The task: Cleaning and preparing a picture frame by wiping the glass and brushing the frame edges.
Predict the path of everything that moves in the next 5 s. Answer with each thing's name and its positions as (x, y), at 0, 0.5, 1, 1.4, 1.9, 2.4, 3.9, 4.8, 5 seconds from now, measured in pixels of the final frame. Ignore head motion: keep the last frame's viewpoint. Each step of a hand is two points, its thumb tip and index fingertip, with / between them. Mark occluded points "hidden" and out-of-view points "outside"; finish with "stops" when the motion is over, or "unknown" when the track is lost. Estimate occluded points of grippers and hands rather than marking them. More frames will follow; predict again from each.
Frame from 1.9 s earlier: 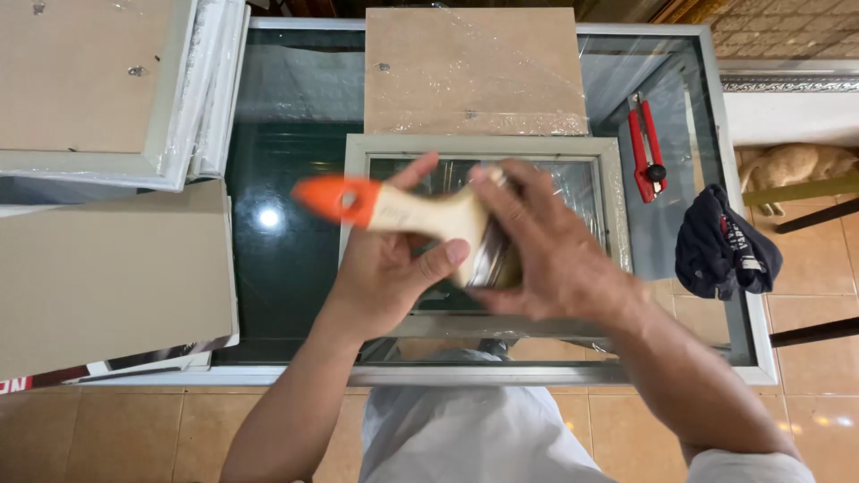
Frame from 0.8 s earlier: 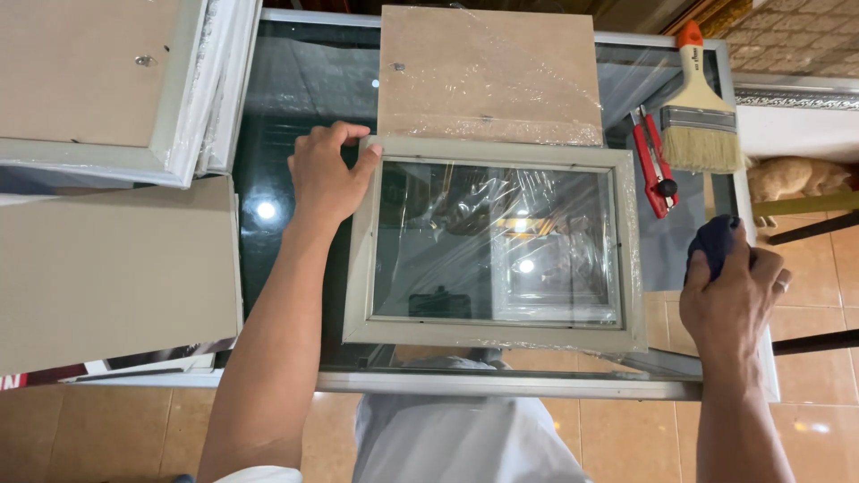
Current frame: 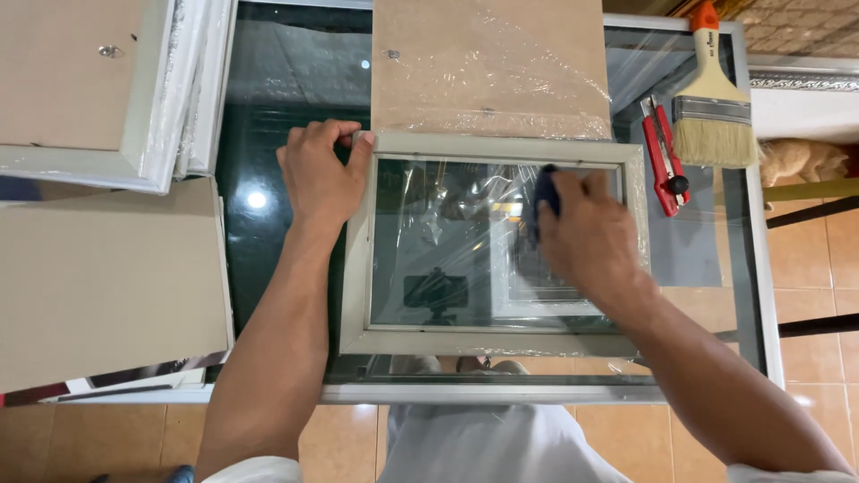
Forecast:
dark navy cloth: (546, 199) (469, 194) (460, 202) (356, 189) (364, 238) (560, 260) (357, 302) (347, 186) (368, 195)
right hand: (543, 213)/(555, 188) (485, 210)/(490, 185) (480, 214)/(489, 189) (395, 191)/(388, 171) (404, 241)/(407, 212) (596, 240)/(614, 213) (404, 302)/(403, 262) (391, 188)/(390, 165) (416, 194)/(416, 174)

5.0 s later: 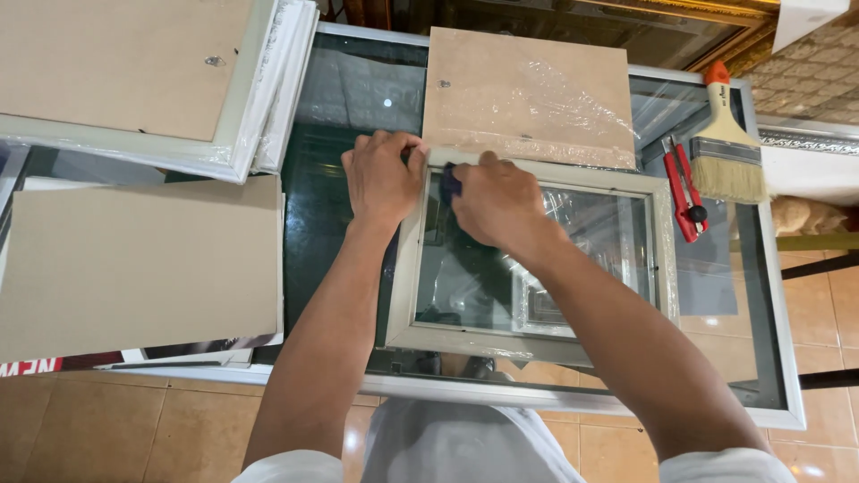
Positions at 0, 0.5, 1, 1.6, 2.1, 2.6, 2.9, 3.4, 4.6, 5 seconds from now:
dark navy cloth: (451, 184) (643, 216) (636, 334) (466, 289) (565, 284) (524, 274) (629, 287) (425, 237) (434, 172) (633, 223)
right hand: (464, 201)/(463, 183) (643, 214)/(650, 209) (646, 348)/(627, 329) (477, 310)/(468, 291) (569, 307)/(563, 283) (533, 306)/(530, 273) (629, 307)/(636, 272) (437, 248)/(441, 236) (452, 182)/(454, 181) (635, 215)/(637, 202)

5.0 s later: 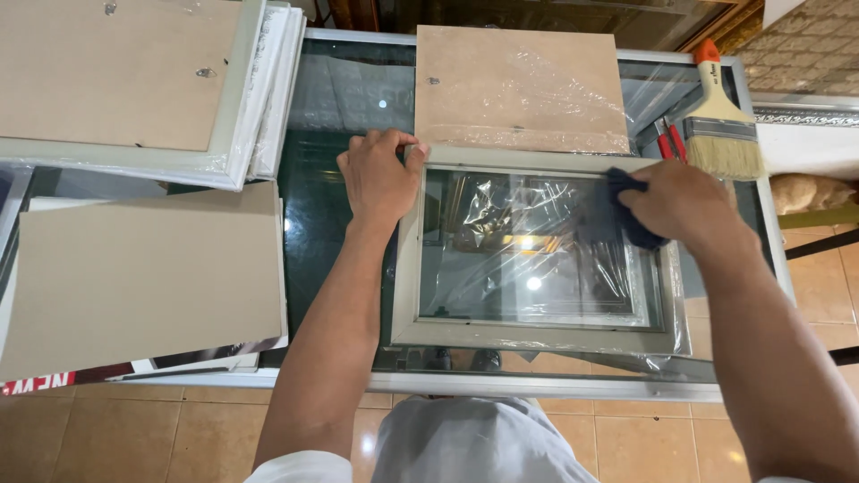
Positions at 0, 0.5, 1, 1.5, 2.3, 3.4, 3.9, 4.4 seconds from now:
dark navy cloth: (631, 209) (656, 307) (466, 279) (650, 300) (602, 293) (563, 244) (603, 240) (431, 198)
right hand: (632, 200)/(634, 188) (651, 293)/(660, 289) (476, 296)/(466, 268) (657, 309)/(631, 282) (620, 309)/(594, 287) (561, 253)/(575, 235) (602, 241)/(616, 225) (438, 220)/(449, 197)

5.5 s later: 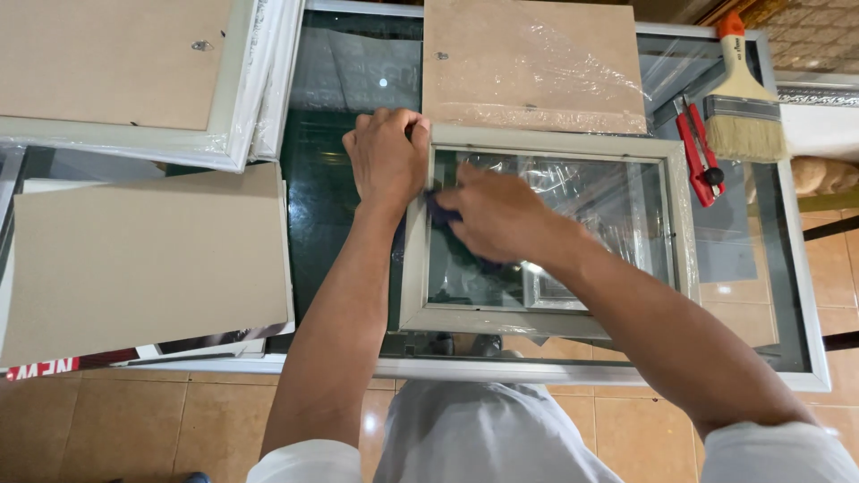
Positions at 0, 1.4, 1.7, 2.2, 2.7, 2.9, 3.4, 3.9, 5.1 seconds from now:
dark navy cloth: (443, 212) (641, 200) (440, 177) (658, 200) (660, 289) (678, 355) (645, 304) (588, 276) (473, 167)
off-white picture frame with glass: (549, 232) (553, 231) (557, 229) (550, 232) (551, 233) (554, 233) (577, 228) (577, 228) (531, 242)
left hand: (427, 125)/(418, 129) (422, 125)/(419, 126) (427, 124)/(421, 126) (421, 125)/(417, 127) (421, 125)/(415, 131) (421, 126)/(413, 131) (428, 113)/(412, 92) (577, 264)/(596, 184) (484, 176)/(463, 170)
right hand: (459, 223)/(449, 214) (647, 184)/(654, 186) (447, 194)/(450, 190) (664, 183)/(672, 178) (663, 268)/(671, 270) (677, 333)/(686, 340) (671, 301)/(657, 263) (607, 257)/(608, 223) (657, 160)/(647, 143)

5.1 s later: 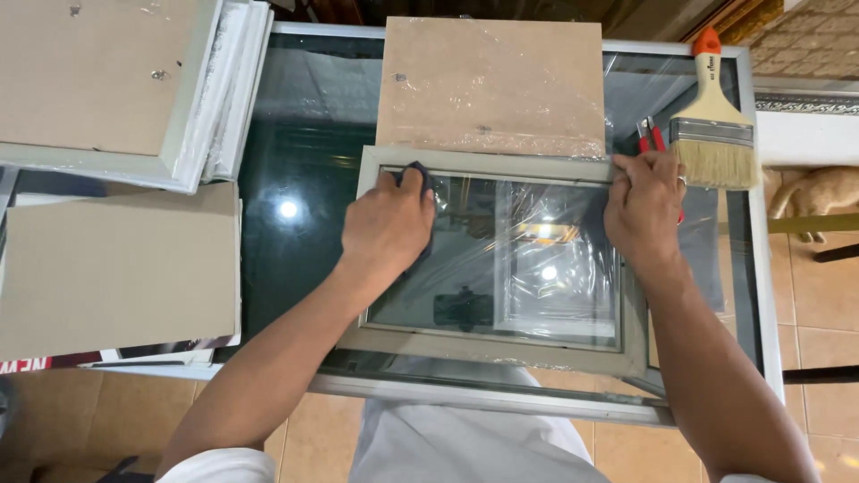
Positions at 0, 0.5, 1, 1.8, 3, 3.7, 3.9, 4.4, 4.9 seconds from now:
dark navy cloth: (419, 188) (601, 182) (449, 231) (585, 213) (620, 270) (432, 224) (538, 213) (511, 229) (446, 218)
left hand: (428, 197)/(410, 190) (604, 207)/(599, 199) (455, 214)/(435, 208) (582, 238)/(573, 229) (620, 294)/(611, 284) (440, 244)/(421, 239) (527, 247)/(529, 230) (502, 226)/(499, 213) (452, 199)/(431, 190)
right hand: (618, 181)/(610, 163) (625, 180)/(606, 163) (620, 172)/(609, 158) (606, 168)/(608, 163) (609, 171)/(611, 168) (617, 169)/(618, 169) (618, 170)/(619, 168) (616, 168)/(617, 165) (631, 173)/(622, 161)

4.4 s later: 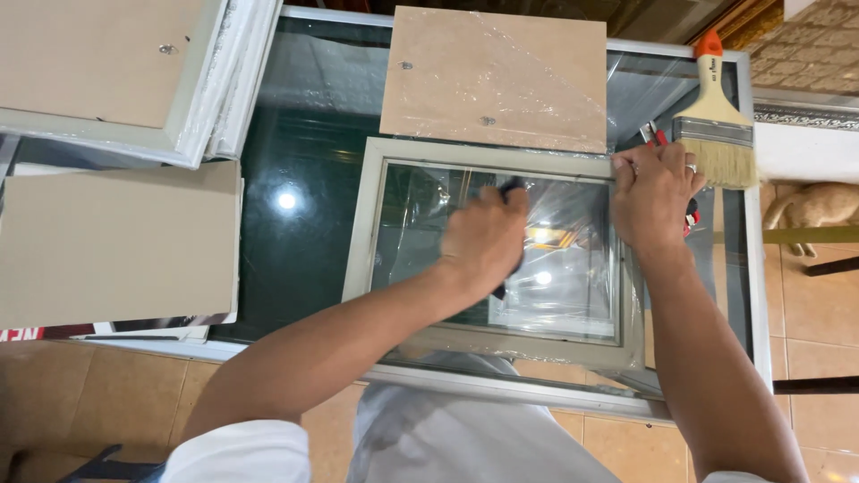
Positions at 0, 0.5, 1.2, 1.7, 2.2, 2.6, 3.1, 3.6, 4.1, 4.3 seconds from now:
dark navy cloth: (514, 221) (449, 209) (599, 174) (619, 220) (607, 287) (618, 190) (609, 204) (414, 185) (399, 298) (470, 320)
off-white picture frame with glass: (497, 250) (499, 253) (488, 249) (490, 252) (493, 252) (487, 266) (492, 245) stops
left hand: (505, 218)/(502, 205) (456, 190)/(435, 181) (580, 195)/(585, 193) (598, 233)/(601, 235) (619, 292)/(630, 261) (574, 244)/(603, 138) (378, 143)/(381, 139) (381, 141)/(385, 143) stops
right hand: (619, 165)/(620, 162) (633, 170)/(626, 158) (621, 181)/(614, 163) (623, 181)/(616, 165) (633, 172)/(631, 145) (584, 232)/(652, 146) (612, 220)/(617, 185) (435, 207)/(417, 168) (427, 329)/(386, 287) (477, 339)/(452, 299)

